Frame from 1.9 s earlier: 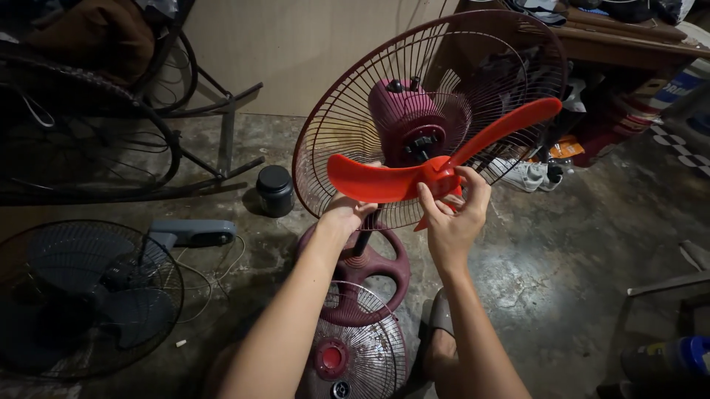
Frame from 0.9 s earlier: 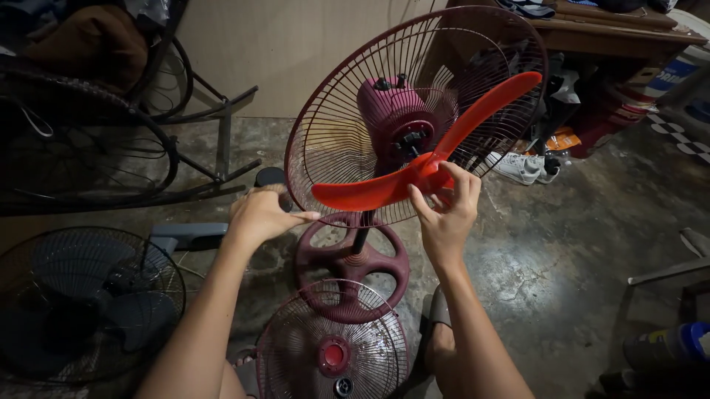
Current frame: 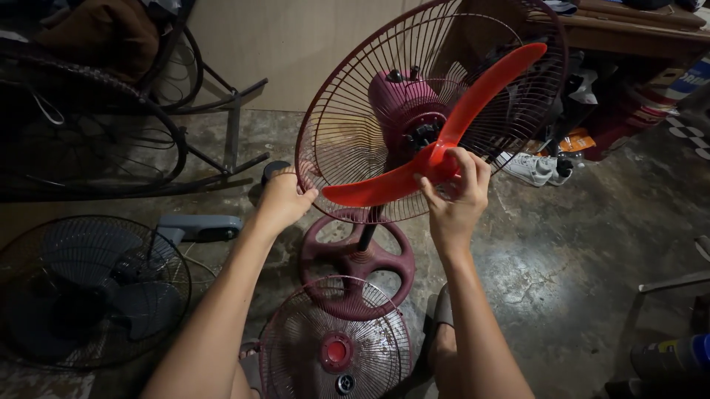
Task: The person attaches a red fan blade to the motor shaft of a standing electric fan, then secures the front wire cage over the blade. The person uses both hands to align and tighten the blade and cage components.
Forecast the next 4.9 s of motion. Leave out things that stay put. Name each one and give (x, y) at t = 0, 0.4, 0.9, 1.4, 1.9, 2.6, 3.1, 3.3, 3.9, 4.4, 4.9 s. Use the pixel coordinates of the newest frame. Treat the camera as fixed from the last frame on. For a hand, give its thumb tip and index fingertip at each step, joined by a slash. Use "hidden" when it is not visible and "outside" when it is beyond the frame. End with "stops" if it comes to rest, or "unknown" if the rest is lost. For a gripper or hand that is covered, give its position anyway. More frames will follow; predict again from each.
red three-blade fan propeller: (438, 162) (439, 168) (437, 160) (433, 154) (429, 153) (428, 154) (418, 151) (413, 150) (407, 149) (414, 151) (414, 151)
left hand: (315, 190)/(308, 179) (312, 188)/(307, 190) (312, 187)/(309, 182) (311, 187)/(309, 181) (312, 188)/(306, 188) (309, 178)/(306, 171) (296, 164)/(296, 161) (291, 161)/(294, 159) (283, 156)/(284, 159) stops
right hand: (419, 174)/(448, 147) (422, 174)/(456, 157) (422, 163)/(453, 157) (427, 148)/(449, 152) (417, 154)/(448, 146) (409, 165)/(446, 138) (441, 166)/(444, 144) (470, 158)/(444, 147) (487, 160)/(439, 145) (506, 162)/(442, 141) (483, 189)/(448, 180)

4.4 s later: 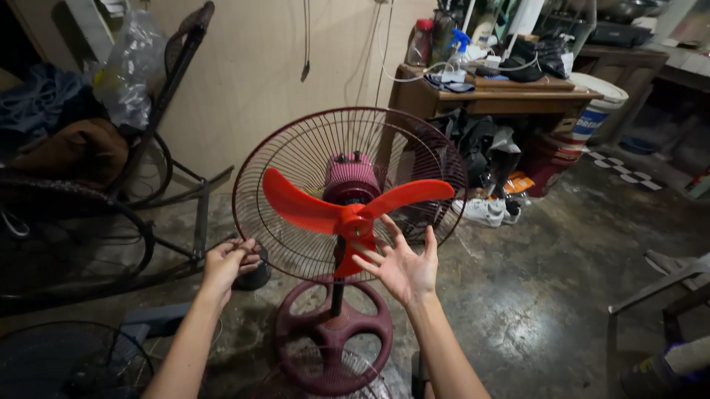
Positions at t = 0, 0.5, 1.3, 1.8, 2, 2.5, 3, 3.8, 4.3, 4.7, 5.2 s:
black blade cap nut: hidden hidden hidden hidden hidden (383, 275) (376, 243) (345, 246) (329, 250) (341, 248) (349, 238)
left hand: (249, 240)/(252, 243) (253, 243)/(253, 246) (277, 248)/(233, 217) (283, 247)/(276, 220) (290, 247)/(284, 221) (273, 245)/(261, 220) (297, 246)/(280, 217) (271, 232)/(237, 207) (263, 227)/(215, 202) (272, 246)/(237, 212) (276, 234)/(241, 219)
right hand: (432, 224)/(381, 213) (427, 248)/(398, 244) (326, 338)/(332, 328) (327, 343)/(336, 325) (324, 349)/(335, 326) (390, 264)/(390, 257) (391, 252)/(392, 235) (359, 251)/(372, 238) (356, 252)/(368, 236) (364, 251)/(368, 231) (361, 247)/(377, 232)

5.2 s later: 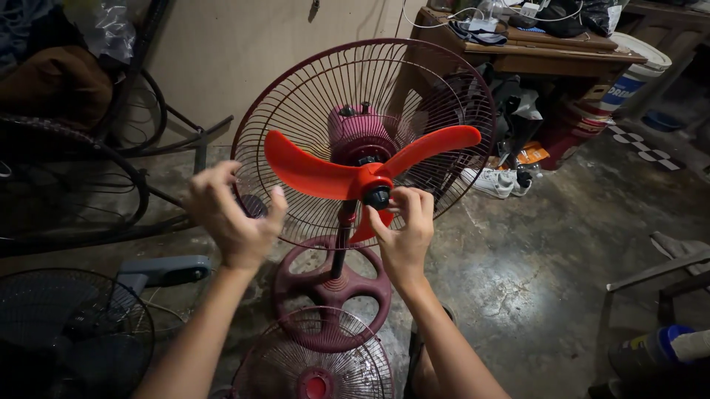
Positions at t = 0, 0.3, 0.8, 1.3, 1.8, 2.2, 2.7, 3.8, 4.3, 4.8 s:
left hand: (277, 188)/(238, 169) (330, 213)/(312, 192) (337, 226)/(314, 181) (319, 216)/(317, 176) (318, 214)/(318, 177) (318, 217)/(316, 176) (320, 216)/(316, 175) (317, 213)/(315, 176) stops
right hand: (372, 207)/(391, 192) (374, 205)/(390, 198) (378, 210)/(389, 192) (376, 209)/(391, 199) (372, 205)/(391, 195) (372, 216)/(390, 194) (363, 231)/(390, 193) (375, 206)/(390, 189) (377, 207)/(382, 187) (375, 205)/(378, 185)

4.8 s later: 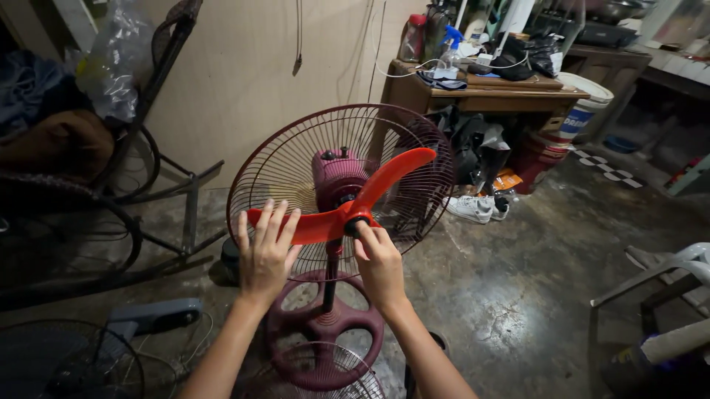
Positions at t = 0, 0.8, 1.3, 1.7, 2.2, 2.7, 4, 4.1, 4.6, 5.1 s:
left hand: (301, 246)/(297, 210) (292, 241)/(267, 192) (275, 239)/(259, 195) (274, 220)/(262, 211) (262, 216)/(262, 221) (274, 210)/(264, 218) (282, 217)/(243, 188) (273, 219)/(237, 188) (218, 227)/(215, 216) (248, 264)/(247, 281)
right hand: (355, 239)/(357, 220) (358, 241)/(361, 227) (355, 233)/(369, 227) (353, 238)/(366, 219) (351, 240)/(362, 223) (354, 230)/(367, 235) (350, 245)/(364, 235) (345, 263)/(356, 251) (296, 357)/(301, 348) (315, 384)/(323, 378)

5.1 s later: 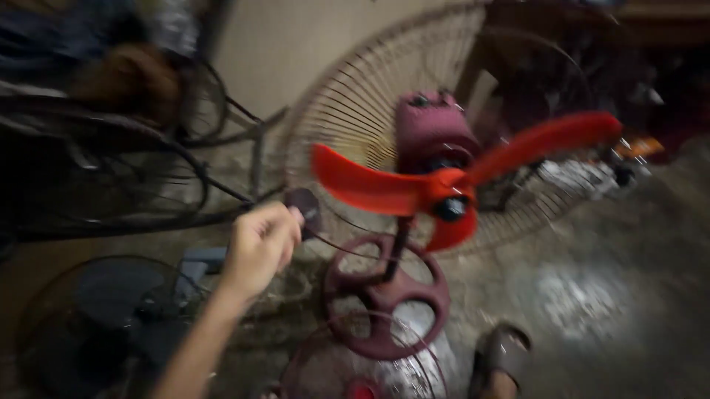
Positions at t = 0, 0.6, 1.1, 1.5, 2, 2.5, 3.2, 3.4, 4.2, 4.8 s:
front wire cage with red badge: (361, 389) (361, 398) outside (355, 383) outside (451, 378) (454, 210) (454, 214) stops
left hand: (300, 226)/(298, 244) (297, 387)/(278, 346) (283, 381)/(275, 371) (269, 344)/(267, 331) (232, 297)/(229, 305) (170, 259)/(193, 257) (253, 148)/(252, 141) (258, 140)/(256, 140) (262, 145)/(258, 142) (265, 144)/(263, 140)
right hand: (366, 341)/(374, 335) (424, 390)/(440, 386) (441, 395)/(442, 394) (450, 388)/(451, 373) (546, 340)/(523, 344) (691, 257)/(668, 278) (605, 182)/(592, 185) (589, 196)/(577, 196) (582, 202)/(571, 202) (577, 199)/(566, 198)

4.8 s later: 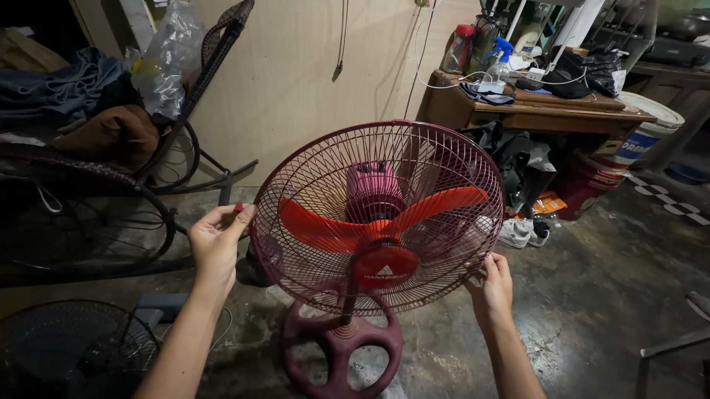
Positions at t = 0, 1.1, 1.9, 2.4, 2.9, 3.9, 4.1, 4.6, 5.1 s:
left hand: (249, 209)/(247, 206) (268, 227)/(247, 223) (274, 229)/(249, 223) (273, 227)/(248, 223) (269, 227)/(253, 223) (274, 216)/(236, 201) (270, 216)/(238, 204) (270, 213)/(254, 218) (261, 213)/(256, 214)
right hand: (489, 256)/(482, 255) (518, 218)/(510, 212) (518, 212)/(512, 207) (510, 214)/(502, 205) (515, 231)/(508, 216) (429, 286)/(419, 265) stops

